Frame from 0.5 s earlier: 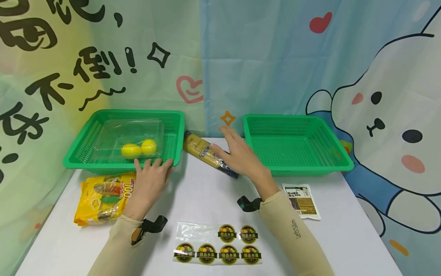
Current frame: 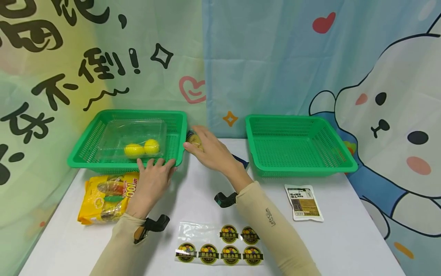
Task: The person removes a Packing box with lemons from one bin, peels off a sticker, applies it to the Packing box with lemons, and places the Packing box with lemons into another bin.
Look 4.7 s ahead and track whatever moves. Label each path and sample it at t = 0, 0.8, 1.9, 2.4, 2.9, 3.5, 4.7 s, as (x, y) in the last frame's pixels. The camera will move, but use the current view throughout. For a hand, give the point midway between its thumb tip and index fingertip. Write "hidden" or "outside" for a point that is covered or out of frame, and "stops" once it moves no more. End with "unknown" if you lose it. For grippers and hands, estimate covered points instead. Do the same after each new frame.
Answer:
left hand: (183, 163) (175, 165) (168, 165) stops
right hand: (194, 135) (168, 132) (166, 129) (164, 132) (166, 131) (167, 132) (171, 124)

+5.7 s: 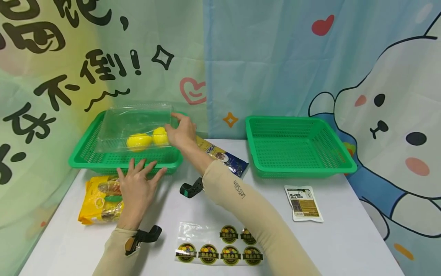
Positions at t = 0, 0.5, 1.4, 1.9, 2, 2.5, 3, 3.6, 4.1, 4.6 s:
clear plastic box with lemons: (136, 128) (146, 129) (176, 131) (196, 141) (198, 143) (208, 153) (215, 162) (218, 172) (218, 180) (218, 182)
left hand: (168, 166) (169, 166) (140, 142) (170, 148) (172, 150) (183, 160) (189, 169) (193, 179) (194, 187) (195, 189)
right hand: (176, 119) (187, 119) (217, 124) (235, 134) (238, 137) (248, 147) (255, 157) (257, 168) (256, 175) (255, 178)

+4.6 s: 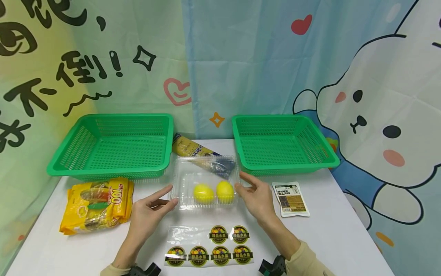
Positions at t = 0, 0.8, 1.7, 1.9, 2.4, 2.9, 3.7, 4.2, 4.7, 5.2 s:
round black and gold sticker: (218, 235) (218, 235) (218, 235) (218, 235) (218, 235) (215, 240) (215, 241) (217, 243) (217, 244) (217, 238)
glossy sticker sheet: (209, 246) (209, 246) (209, 246) (208, 246) (208, 249) (208, 251) (208, 251) (209, 253) stops
left hand: (182, 191) (182, 197) (206, 231) (210, 236) (210, 240) (210, 240) (212, 241) (212, 244) (213, 243) (212, 238)
right hand: (242, 177) (241, 184) (225, 215) (223, 227) (224, 230) (223, 230) (221, 231) (223, 232) stops

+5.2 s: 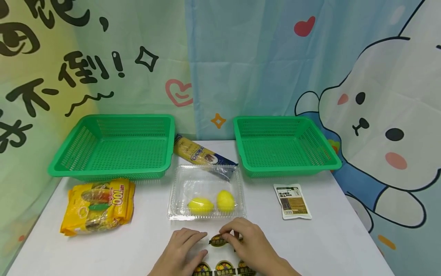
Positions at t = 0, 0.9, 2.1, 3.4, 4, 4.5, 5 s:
clear plastic box with lemons: (207, 192) (207, 192) (207, 192) (208, 193) (205, 192) (210, 184) (218, 164)
round black and gold sticker: (218, 240) (211, 201) (206, 188) (206, 188) (204, 188) (208, 180) (216, 159)
left hand: (214, 240) (209, 197) (204, 186) (197, 194) (196, 198) (197, 191) (206, 171)
right hand: (226, 232) (224, 194) (217, 183) (279, 161) (277, 166) stops

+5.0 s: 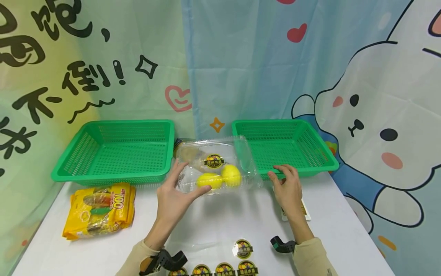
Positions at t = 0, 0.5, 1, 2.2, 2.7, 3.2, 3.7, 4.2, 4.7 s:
clear plastic box with lemons: (216, 166) (230, 151) (240, 143) (262, 137) (272, 141) (274, 145) (274, 149) stops
round black and gold sticker: (214, 161) (227, 145) (237, 137) (260, 130) (270, 135) (273, 139) (273, 144) stops
left hand: (205, 173) (220, 155) (230, 146) (254, 137) (264, 139) (269, 141) (269, 144) (270, 145) (269, 148)

